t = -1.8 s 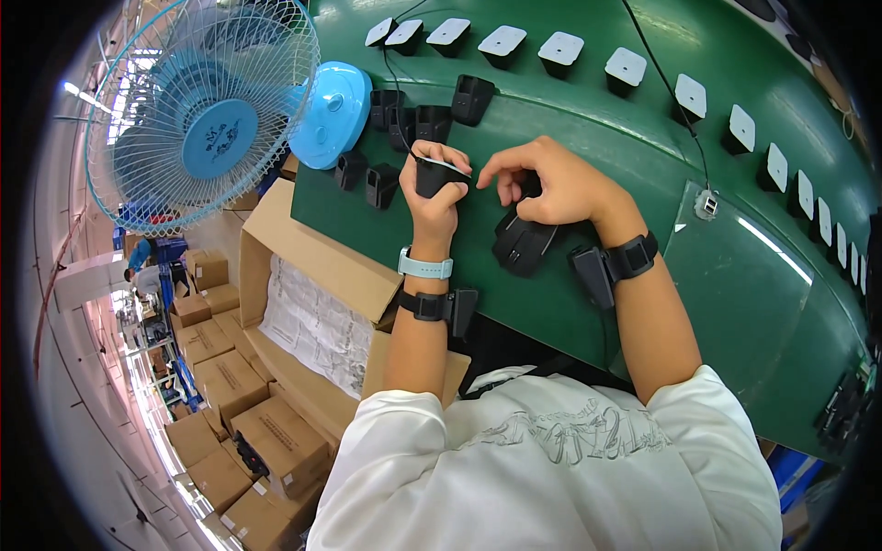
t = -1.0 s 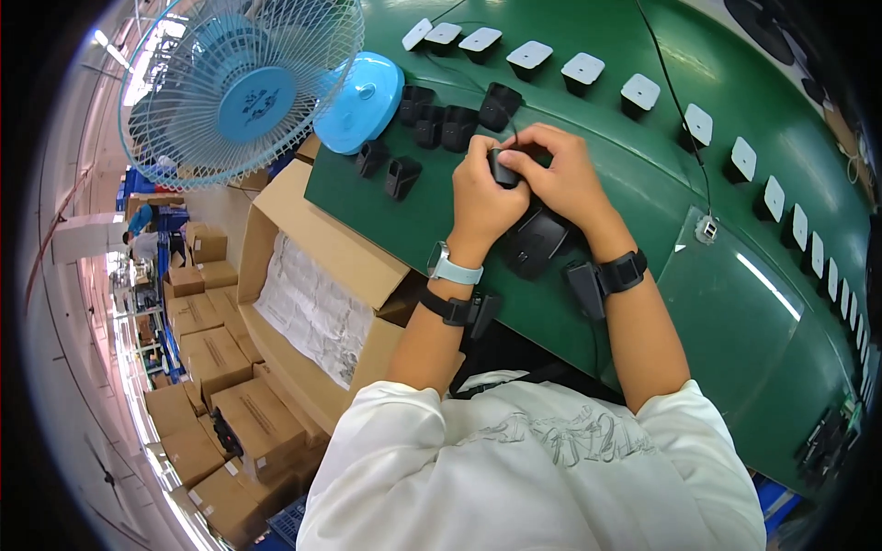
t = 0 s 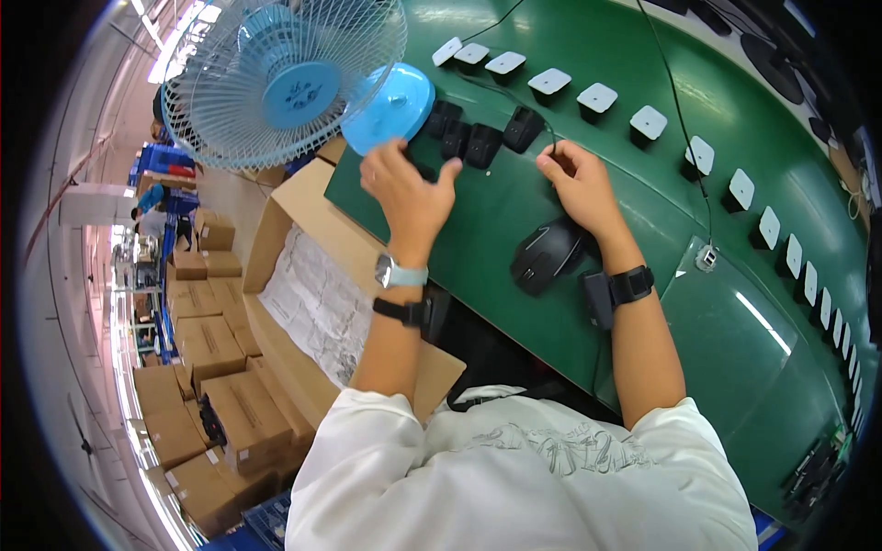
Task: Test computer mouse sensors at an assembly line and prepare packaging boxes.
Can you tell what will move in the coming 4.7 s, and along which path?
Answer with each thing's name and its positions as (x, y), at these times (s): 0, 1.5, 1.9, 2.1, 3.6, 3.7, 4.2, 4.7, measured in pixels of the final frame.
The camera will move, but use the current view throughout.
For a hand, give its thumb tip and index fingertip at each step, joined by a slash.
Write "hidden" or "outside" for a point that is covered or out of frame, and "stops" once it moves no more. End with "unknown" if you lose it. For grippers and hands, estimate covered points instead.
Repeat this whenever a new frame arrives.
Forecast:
black wireless mouse: (549, 255) (549, 255) (537, 267) (564, 183) (537, 245) (539, 246) (539, 245) (550, 264)
thin black charging cable: (547, 125) (538, 135) (486, 114) (476, 119) (448, 125) stops
black mouse charging dock: (446, 54) (516, 179) (497, 164) (501, 167) (484, 177) stops
left hand: (449, 161)/(405, 140) (502, 159)/(522, 160) (475, 154)/(507, 137) (479, 162)/(498, 139) (493, 200)/(482, 173) (495, 203)/(484, 174) (489, 202)/(478, 171) (494, 201)/(486, 171)
right hand: (540, 159)/(544, 165) (533, 173)/(538, 172) (572, 276)/(515, 243) (575, 206)/(549, 155) (567, 251)/(524, 231) (564, 248)/(524, 227) (559, 238)/(525, 216) (545, 217)/(521, 198)

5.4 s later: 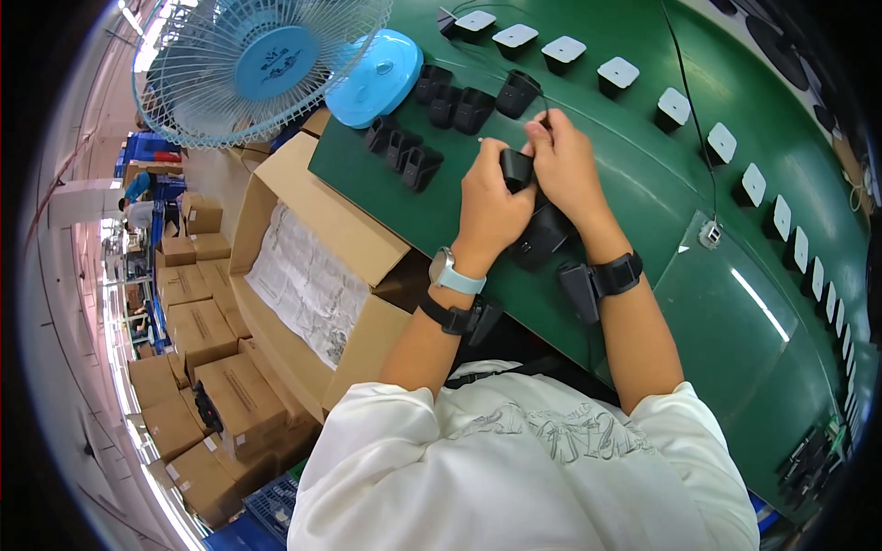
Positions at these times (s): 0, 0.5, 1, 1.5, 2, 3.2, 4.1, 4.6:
black wireless mouse: (543, 237) (543, 237) (543, 237) (543, 237) (543, 237) (562, 128) (575, 165) (542, 230)
thin black charging cable: (543, 98) (543, 108) (538, 115) (538, 111) (538, 114) (470, 111) (473, 102) (445, 109)
black mouse charging dock: (515, 168) (446, 183) stops
black mouse charging dock: (448, 23) (448, 23) (434, 15) (513, 170) (522, 162) (505, 152) (497, 152) (485, 167)
left hand: (529, 181)/(504, 156) (464, 108)/(446, 77) (454, 28)/(437, 10) (542, 189)/(517, 165) (549, 180)/(525, 165) (491, 152)/(502, 119) (486, 170)/(490, 130) (504, 192)/(486, 160)
right hand: (519, 131)/(529, 139) (538, 139)/(547, 141) (534, 149)/(542, 148) (528, 138)/(530, 139) (524, 144)/(532, 145) (572, 148)/(564, 100) (589, 191)/(560, 132) (568, 238)/(528, 212)

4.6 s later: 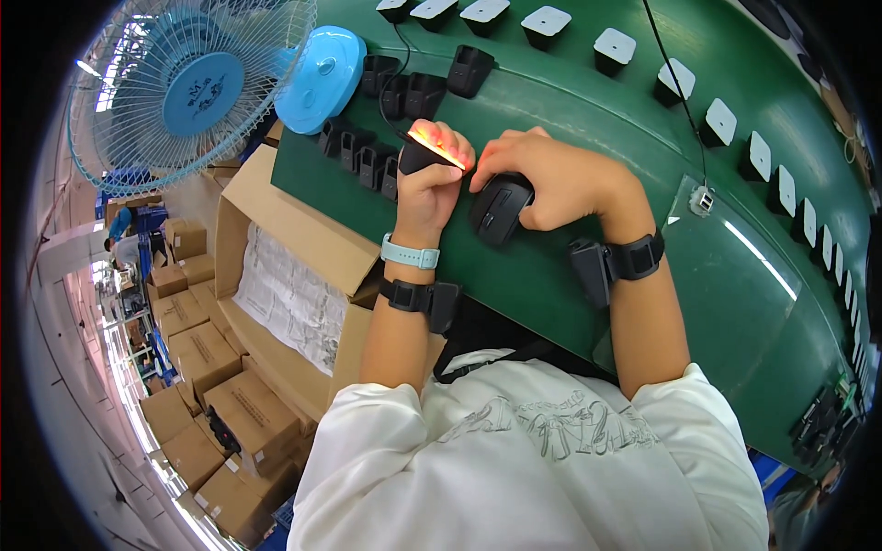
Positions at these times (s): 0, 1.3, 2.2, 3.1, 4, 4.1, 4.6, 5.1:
black wireless mouse: (502, 208) (510, 225) stops
thin black charging cable: (383, 99) (464, 100) (509, 64) (493, 74) (501, 73) (503, 74) (539, 68) (564, 58)
black mouse charging dock: (373, 165) (373, 165) (396, 176) (394, 166) (378, 192) (346, 217) (244, 269) (267, 225)
black mouse charging dock: (391, 178) (391, 178) (413, 190) (406, 183) (392, 209) (362, 236) (251, 274) (272, 230)
black mouse charging dock: (427, 153) (448, 170) (412, 213) (407, 207) (391, 234) (357, 264) (245, 288) (267, 239)
black mouse charging dock: (354, 150) (354, 150) (354, 150) (373, 145) (352, 171) (319, 195) (228, 264) (252, 215)
left hand: (457, 174)/(434, 143) (501, 160)/(467, 135) (458, 195)/(427, 174) (443, 203)/(429, 169) (435, 208)/(422, 180) (415, 225)/(397, 194) (277, 266)/(267, 256) (296, 231)/(290, 218)
right hand: (533, 212)/(488, 191) (459, 141)/(468, 134) (506, 88)/(507, 103) (492, 106)/(501, 116) (504, 105)/(511, 110) (509, 104)/(516, 109) (549, 94)/(552, 99) (575, 93)/(578, 99)

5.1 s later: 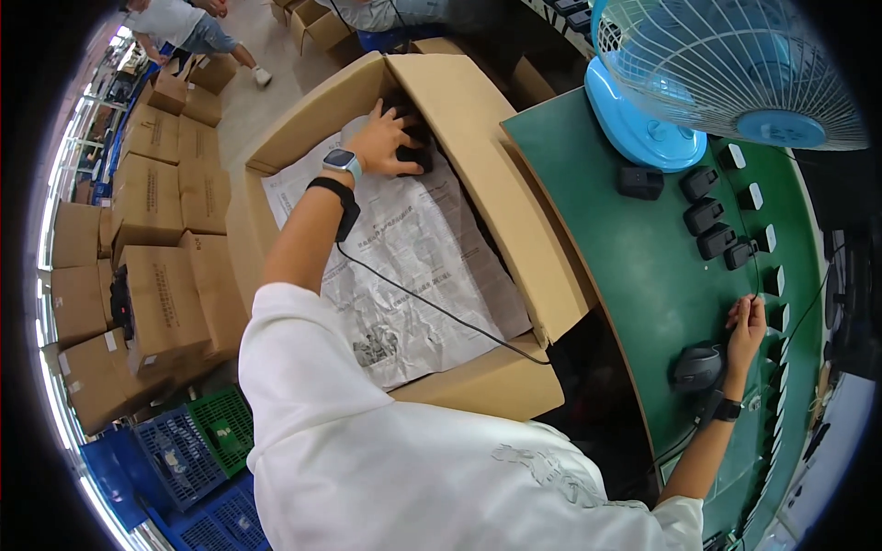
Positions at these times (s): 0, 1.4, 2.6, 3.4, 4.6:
thin black charging cable: (755, 275) (746, 257) (744, 254) (744, 261) (734, 250)
black mouse charging dock: (413, 141) hidden (471, 183) hidden hidden
black mouse charging dock: (416, 153) hidden (474, 195) hidden hidden
black mouse charging dock: (419, 163) hidden (478, 207) hidden hidden
black mouse charging dock: (404, 113) hidden (463, 160) hidden hidden
black mouse charging dock: (639, 182) (681, 259) (702, 299) (457, 199) hidden
black mouse charging dock: (740, 253) (740, 253) (711, 276) (449, 181) hidden
black mouse charging dock: (715, 241) (715, 241) (697, 249) (439, 164) hidden
black mouse charging dock: (703, 215) (703, 215) (703, 215) (703, 215) (572, 205)
black mouse charging dock: (699, 183) (699, 183) (699, 183) (699, 183) (548, 170)
left hand: (418, 171)/(415, 150) (675, 268)/(673, 231) (689, 305)/(699, 272) (452, 212)/(449, 185) (568, 225)/(546, 181)
right hand: (744, 299)/(739, 300) (744, 271)/(732, 269) (742, 275)/(732, 268) (738, 283)/(733, 277) (729, 271)/(722, 266)

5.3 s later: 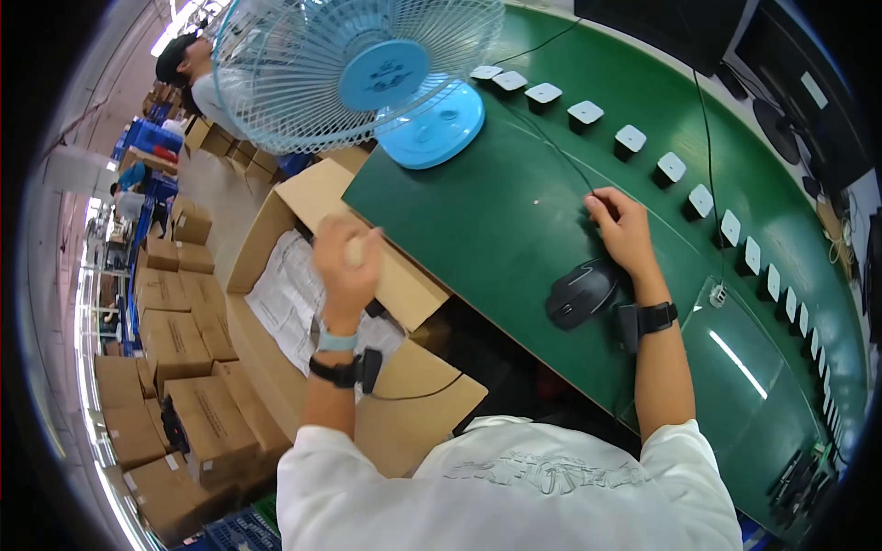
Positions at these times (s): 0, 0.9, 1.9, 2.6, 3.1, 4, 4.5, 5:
black wireless mouse: (583, 293) (583, 293) (583, 293) (583, 293) (583, 293) (610, 108) (588, 103) (604, 129)
thin black charging cable: (580, 175) (552, 172) (612, 162) (639, 161) (633, 115) (542, 85) (504, 89) (511, 79)
black mouse charging dock: hidden hidden (576, 127) (576, 135) (567, 123) (575, 115) (550, 116) (549, 111)
black mouse charging dock: hidden (521, 96) (562, 189) stops
left hand: (383, 233)/(376, 234) (516, 115)/(520, 84) (586, 149)/(573, 109) (600, 167)/(585, 128) (586, 144)/(571, 116) (577, 131)/(565, 95) (560, 130)/(556, 102) (539, 118)/(544, 96)
right hand: (591, 201)/(592, 200) (587, 201)/(588, 202) (637, 160)/(636, 160) (608, 144)/(610, 151) (616, 261)/(602, 232) (601, 111)/(615, 98) (571, 122)/(602, 90) (598, 161)/(600, 111)

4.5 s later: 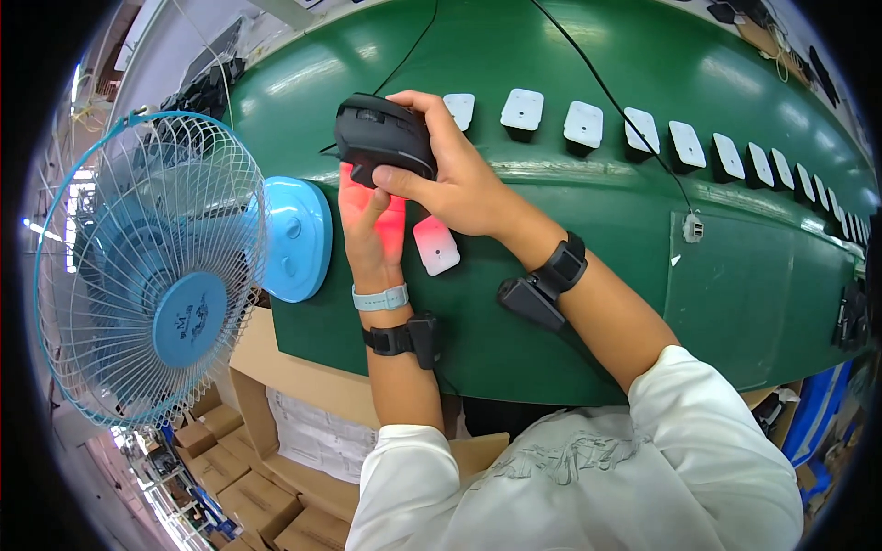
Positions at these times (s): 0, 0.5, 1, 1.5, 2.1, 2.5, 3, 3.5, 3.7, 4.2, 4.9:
black wireless mouse: (384, 135) (422, 149) (497, 246) stops
thin black charging cable: (327, 149) (326, 132) (377, 105) (344, 151) (487, 68) (478, 106) (465, 157) (465, 157) (465, 157) (479, 144) (455, 101)
black mouse charging dock: (367, 171) (365, 160) (376, 185) (361, 207) (402, 174) (609, 236) (732, 469) hidden hidden hidden hidden
black mouse charging dock: (367, 123) (367, 123) (367, 123) (367, 123) (367, 123) (350, 106) (337, 94) (363, 139) (343, 160) (372, 183) (400, 189)
left hand: (383, 182)/(366, 141) (358, 183)/(352, 143) (411, 191)/(385, 176) (400, 200)/(379, 178) (421, 178)/(393, 165) (435, 112)/(438, 89) (339, 93)/(331, 79) (363, 142)/(338, 116) (353, 175)/(323, 147) (383, 203)/(375, 162) (414, 194)/(397, 166)
right hand: (381, 175)/(392, 102) (442, 189)/(405, 129) (470, 233)/(448, 199) (389, 207)/(378, 177) (454, 131)/(478, 121) (580, 264)/(602, 198) (730, 470)/(734, 467) (739, 350)/(741, 344) (510, 223)/(491, 215) (465, 155)/(448, 148) (412, 170)/(424, 156)

